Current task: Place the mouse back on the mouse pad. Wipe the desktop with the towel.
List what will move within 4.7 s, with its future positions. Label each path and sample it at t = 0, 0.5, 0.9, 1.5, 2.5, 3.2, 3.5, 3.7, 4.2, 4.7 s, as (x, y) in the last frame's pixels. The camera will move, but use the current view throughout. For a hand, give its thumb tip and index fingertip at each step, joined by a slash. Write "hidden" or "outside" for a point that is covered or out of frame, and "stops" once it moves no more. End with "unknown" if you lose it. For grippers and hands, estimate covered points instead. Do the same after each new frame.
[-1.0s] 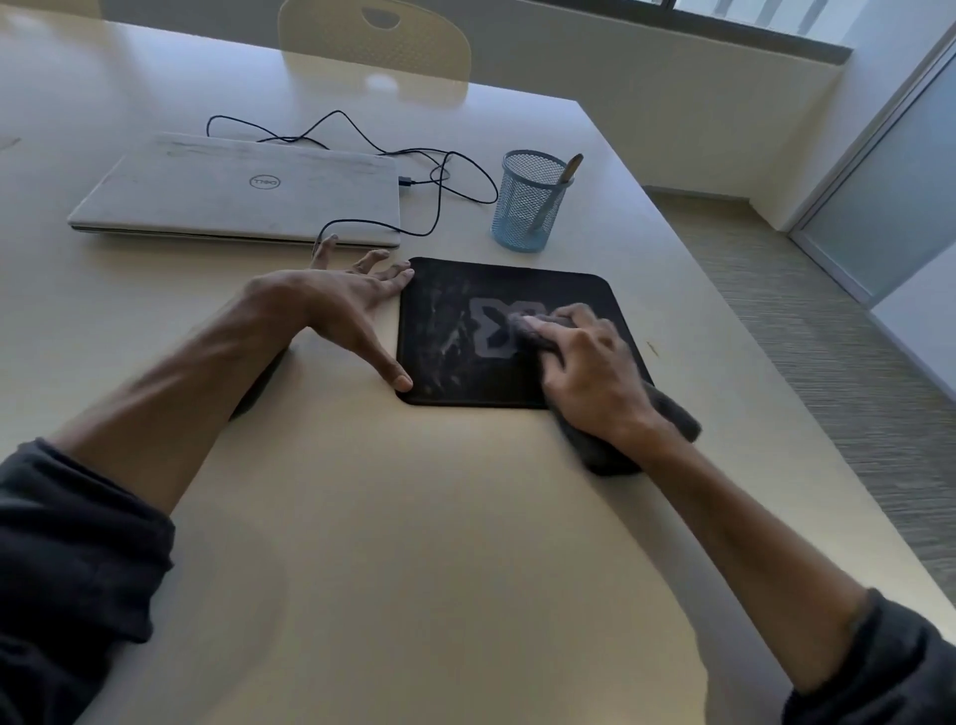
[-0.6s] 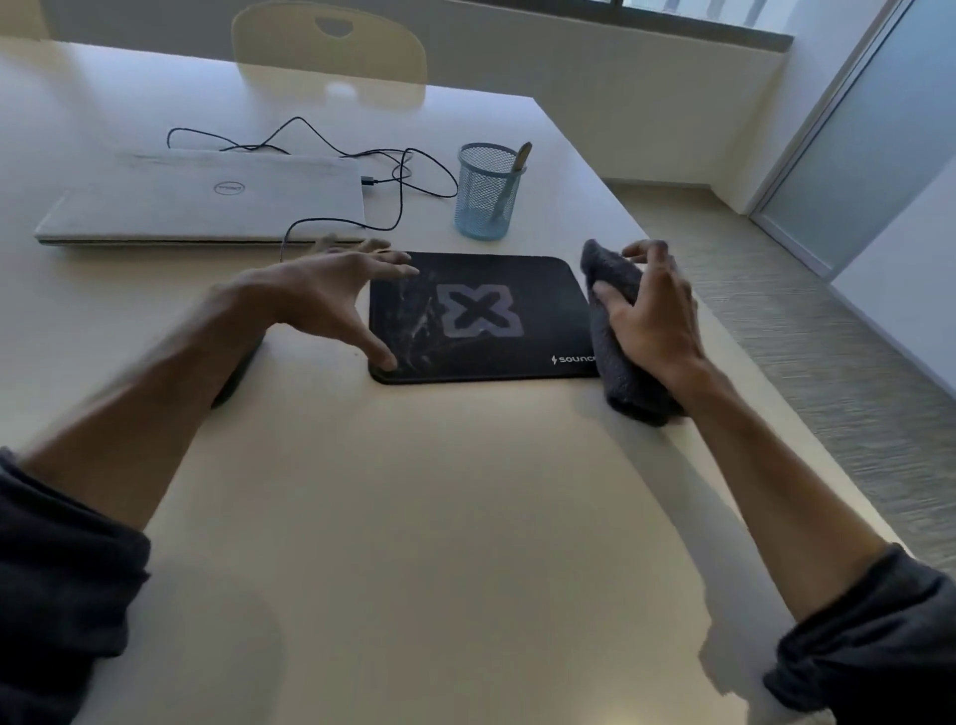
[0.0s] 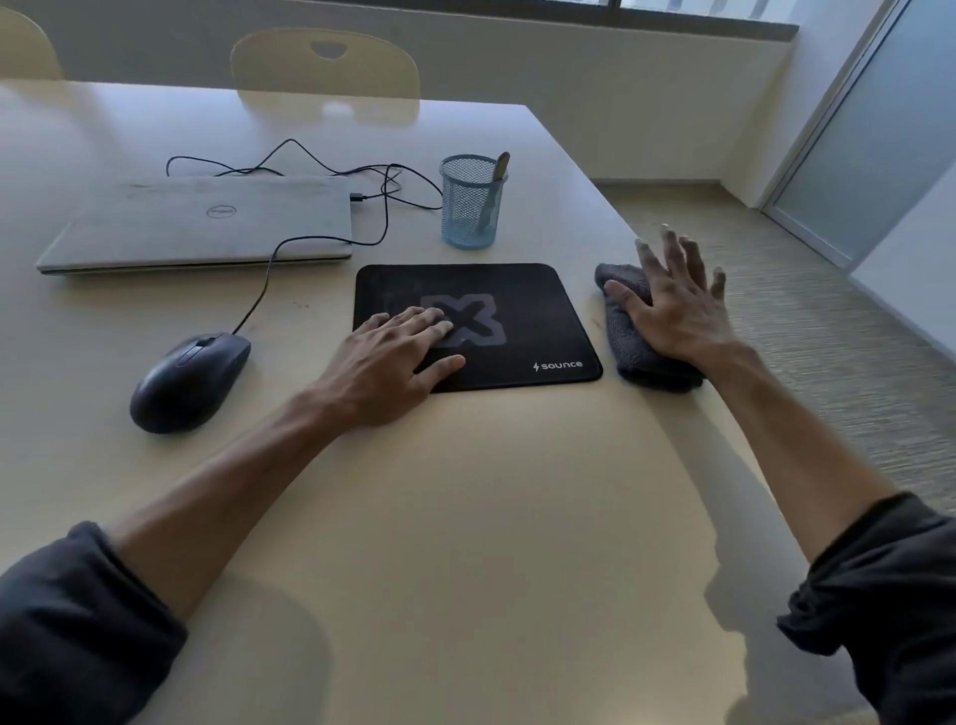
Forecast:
dark gray towel: (645, 335) (631, 341) (655, 329) (655, 329) (655, 329) (634, 299) (632, 318) (668, 364) (652, 391) (356, 332)
black wired mouse: (190, 381) (190, 381) (190, 381) (189, 380) (455, 304) (461, 311) stops
left hand: (458, 355)/(451, 313) (458, 357)/(446, 320) (331, 331)/(302, 308) (165, 359)/(173, 361) (465, 313)/(448, 333) (491, 379)/(422, 288) (490, 377)/(419, 289) (489, 379)/(421, 291) (475, 372)/(413, 299) (224, 341)/(213, 309)
right hand: (607, 292)/(635, 256) (588, 290)/(614, 255) (371, 346)/(371, 325) (201, 387)/(224, 373) (478, 306)/(475, 322) (614, 268)/(593, 243) (616, 300)/(576, 284) (645, 345)/(594, 332) (598, 340)/(550, 313) (324, 287)/(299, 269)

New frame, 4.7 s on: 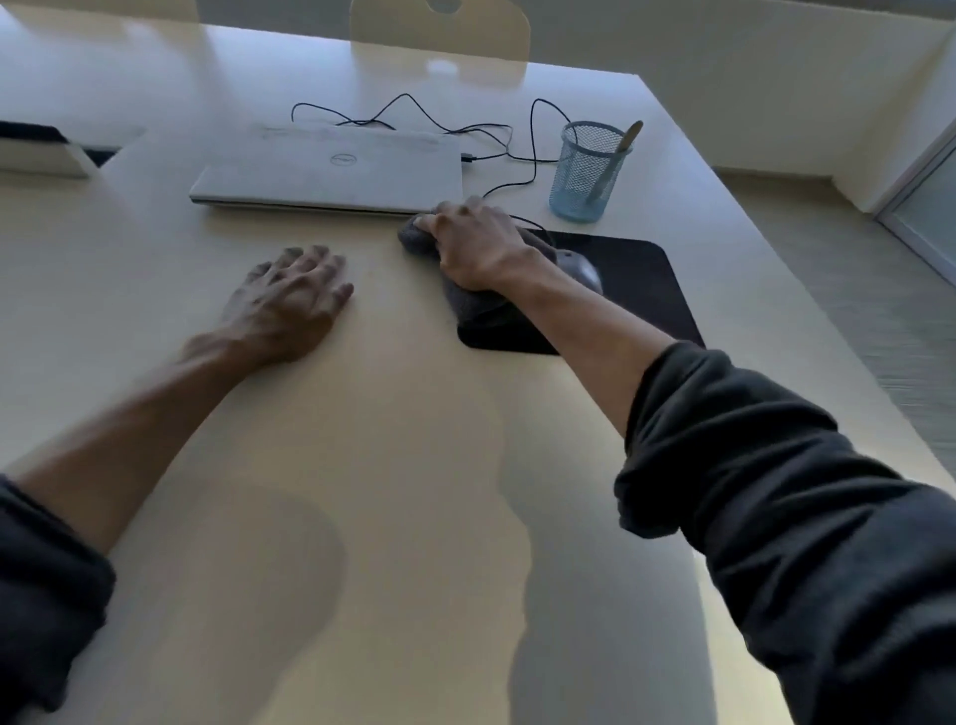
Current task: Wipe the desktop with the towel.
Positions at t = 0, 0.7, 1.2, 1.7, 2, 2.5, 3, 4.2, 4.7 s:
dark gray towel: (472, 288) (408, 317) (330, 427) (515, 486) (289, 481) (639, 484) (895, 483) (785, 335) (795, 342)
left hand: (346, 282)/(335, 251) (318, 267)/(325, 244) (319, 253)/(331, 268) (338, 274)/(341, 262) (333, 266)/(345, 269) (485, 342)/(470, 278) (569, 366)/(547, 301) (528, 326)/(493, 278) (555, 261)/(511, 188)
right hand: (442, 242)/(418, 222) (371, 289)/(352, 267) (264, 389)/(249, 333) (490, 392)/(498, 355) (223, 453)/(226, 386) (612, 421)/(611, 367) (879, 412)/(886, 384) (723, 298)/(751, 259) (753, 226)/(802, 151)

